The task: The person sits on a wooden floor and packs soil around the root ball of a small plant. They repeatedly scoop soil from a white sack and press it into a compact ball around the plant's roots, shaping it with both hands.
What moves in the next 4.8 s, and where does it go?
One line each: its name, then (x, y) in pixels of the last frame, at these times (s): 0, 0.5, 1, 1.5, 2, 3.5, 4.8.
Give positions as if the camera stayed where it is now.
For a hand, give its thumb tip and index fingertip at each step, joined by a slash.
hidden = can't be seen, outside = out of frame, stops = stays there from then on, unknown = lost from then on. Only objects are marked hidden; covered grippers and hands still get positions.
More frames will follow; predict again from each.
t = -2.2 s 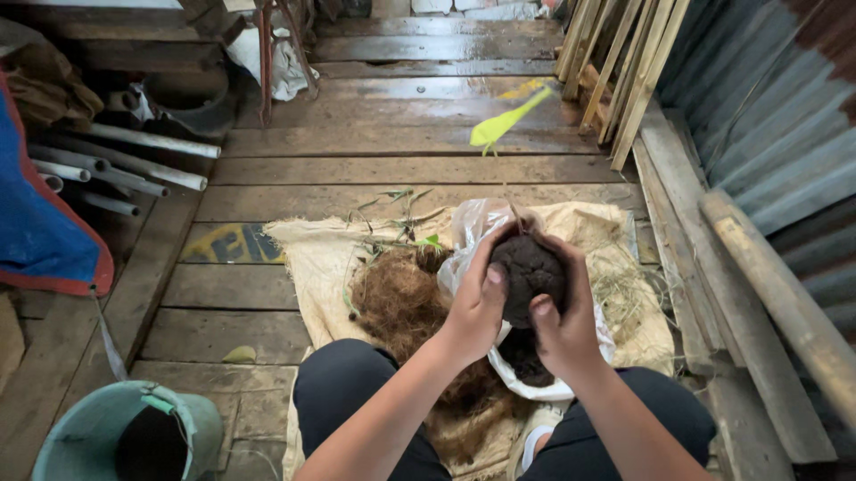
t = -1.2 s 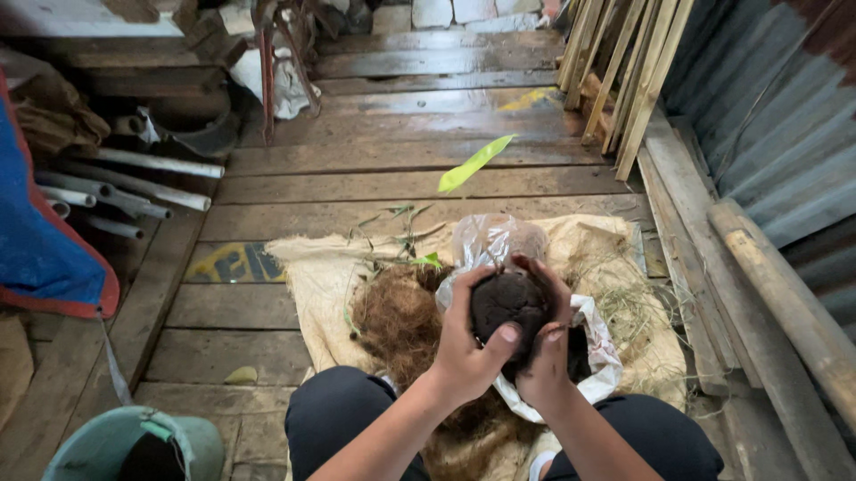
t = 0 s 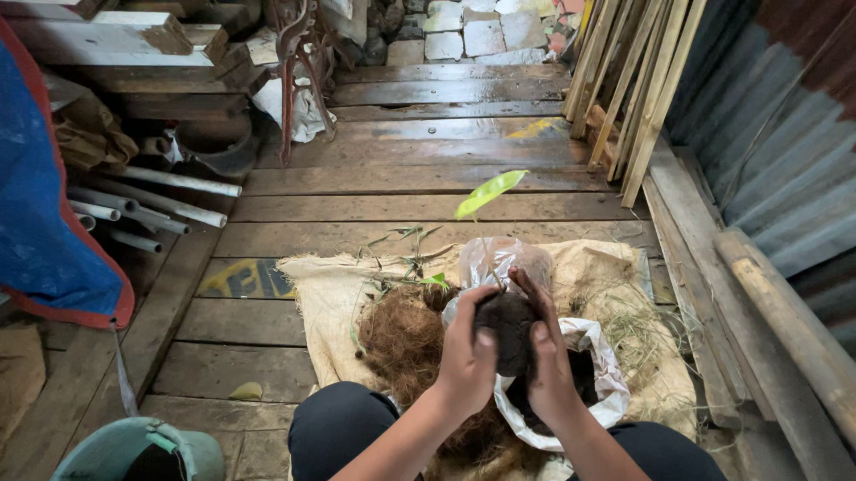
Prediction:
dark soil ball with a green-leafed seedling: (508, 327) (510, 323) (507, 325) (505, 323) (514, 327) (498, 317) (480, 325)
left hand: (498, 323)/(503, 298) (502, 319)/(497, 287) (522, 331)/(481, 267) (486, 310)/(479, 258) (487, 318)/(490, 272) (440, 307)/(492, 266) (427, 308)/(465, 285)
right hand: (539, 321)/(517, 277) (539, 318)/(532, 270) (532, 321)/(511, 289) (528, 326)/(516, 285) (525, 332)/(520, 297) (491, 356)/(526, 289) (510, 338)/(499, 296)

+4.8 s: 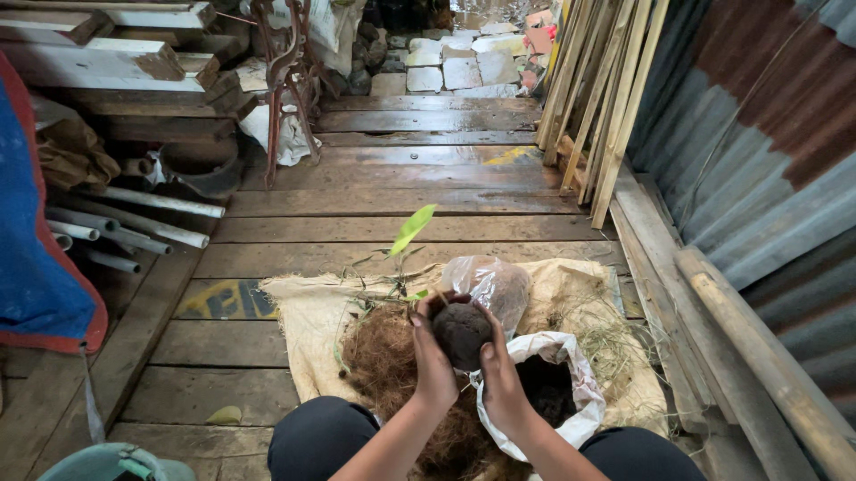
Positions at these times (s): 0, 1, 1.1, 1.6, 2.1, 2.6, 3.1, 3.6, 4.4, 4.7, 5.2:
dark soil ball with a green-leafed seedling: (461, 333) (501, 332) (503, 332) (494, 331) (494, 331) (494, 337) (494, 342) (497, 344) (514, 360) (514, 356) (499, 350)
left hand: (411, 317)/(447, 295) (489, 344)/(486, 300) (492, 350)/(489, 300) (484, 344)/(484, 298) (485, 347)/(475, 297) (468, 351)/(473, 301) (470, 348)/(478, 309) (484, 350)/(482, 314) (534, 391)/(499, 323) (537, 386)/(503, 317) (489, 353)/(491, 318)
right hand: (489, 344)/(479, 306) (501, 347)/(520, 306) (507, 347)/(522, 308) (511, 355)/(512, 310) (499, 354)/(514, 305) (503, 355)/(507, 310) (505, 353)/(504, 316) (502, 349)/(502, 319) (588, 351)/(540, 305) (600, 352)/(562, 302) (547, 336)/(536, 306)

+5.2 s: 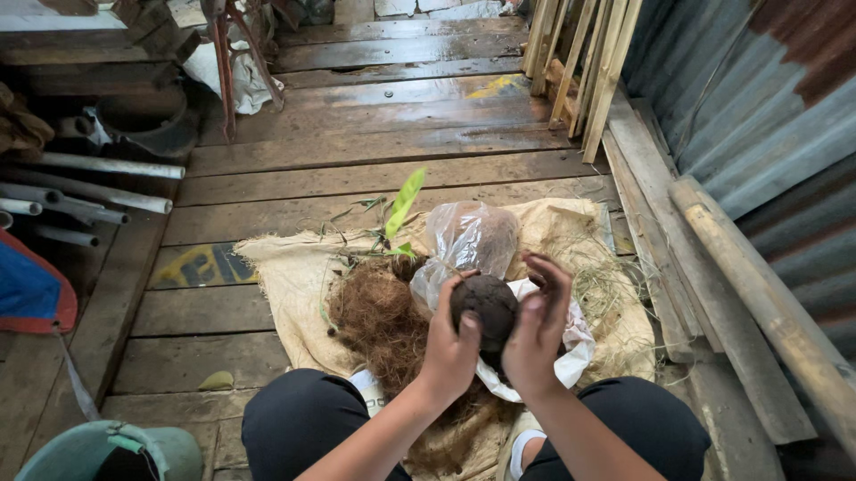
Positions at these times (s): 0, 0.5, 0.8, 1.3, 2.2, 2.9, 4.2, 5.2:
dark soil ball with a green-leafed seedling: (484, 311) (471, 300) (470, 298) (433, 312) (425, 308) (440, 311) (448, 318) (451, 320)
left hand: (473, 317)/(476, 276) (430, 291)/(459, 265) (444, 300)/(452, 261) (376, 271)/(439, 267) (385, 281)/(424, 275) (408, 272)/(439, 278) (420, 282)/(453, 281) (416, 284)/(457, 281)
right hand: (535, 296)/(524, 262) (474, 326)/(482, 270) (483, 330)/(497, 273) (459, 353)/(463, 296) (467, 367)/(463, 295) (485, 340)/(459, 305) (459, 351)/(471, 276) (462, 353)/(497, 282)

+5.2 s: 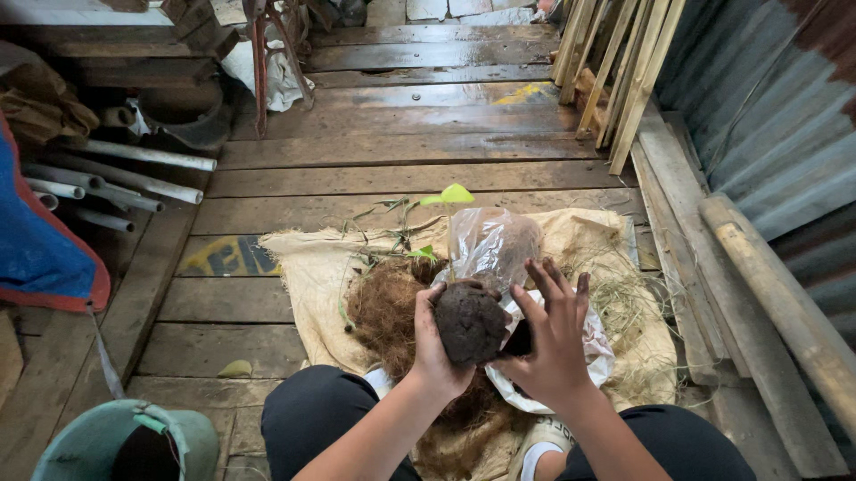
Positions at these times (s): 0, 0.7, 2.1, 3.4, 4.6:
dark soil ball with a green-leafed seedling: (469, 322) (514, 296) (535, 324) (543, 335) (541, 345)
left hand: (436, 285)/(477, 284) (463, 291)/(481, 257) (520, 351)/(517, 281) (531, 375)/(528, 308) (536, 388)/(530, 320)
right hand: (479, 355)/(517, 287) (509, 305)/(521, 271) (589, 299)/(541, 284) (614, 305)/(544, 286) (622, 305)/(546, 297)

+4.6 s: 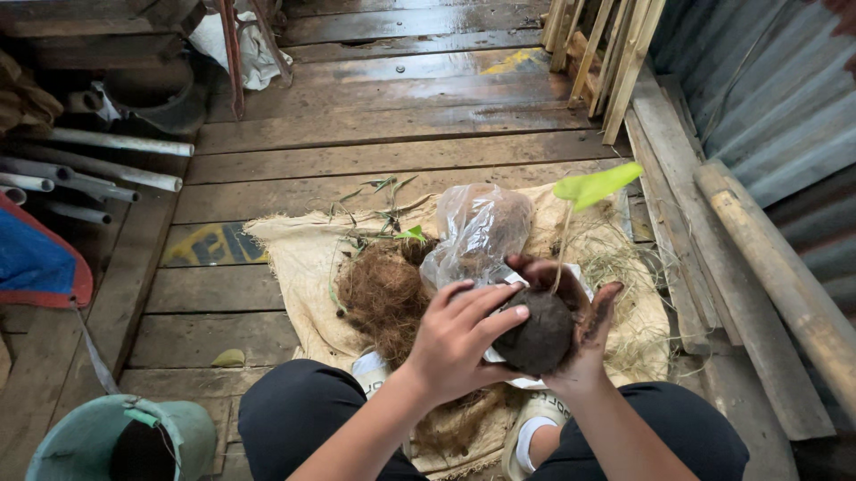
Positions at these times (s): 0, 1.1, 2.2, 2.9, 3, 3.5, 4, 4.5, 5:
dark soil ball with a green-leafed seedling: (534, 330) (506, 306) (489, 306) (472, 296) (468, 296) (470, 298) (473, 317) (469, 311) (481, 321)
left hand: (529, 374)/(522, 306) (506, 333)/(485, 268) (469, 292)/(488, 278) (437, 275)/(467, 268) (433, 276)/(463, 268) (433, 285)/(452, 263) (446, 289)/(471, 281) (433, 272)/(468, 272) (433, 282)/(476, 284)
right hand: (617, 285)/(538, 279) (527, 319)/(523, 268) (512, 311)/(510, 255) (461, 333)/(456, 297) (458, 332)/(450, 299) (475, 332)/(490, 270) (466, 354)/(484, 287) (501, 324)/(489, 264) (572, 296)/(531, 242)

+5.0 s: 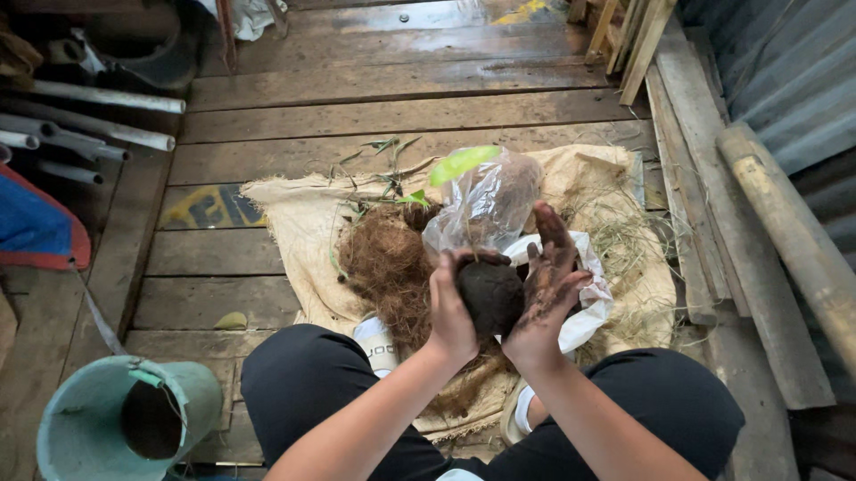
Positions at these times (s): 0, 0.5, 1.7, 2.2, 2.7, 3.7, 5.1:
dark soil ball with a green-leafed seedling: (488, 295) (500, 280) (486, 273) (475, 256) (439, 262) (448, 275) (457, 263)
left hand: (438, 253)/(484, 256) (478, 254)/(488, 241) (461, 239)/(483, 237) (439, 233)/(458, 226) (401, 228)/(435, 228) (414, 244)/(442, 243) (424, 234)/(452, 236)
right hand: (588, 273)/(546, 213) (623, 245)/(576, 197) (506, 267)/(501, 213) (544, 210)/(523, 191) (543, 327)/(545, 301) (541, 342)/(528, 298) (560, 265)/(571, 249)

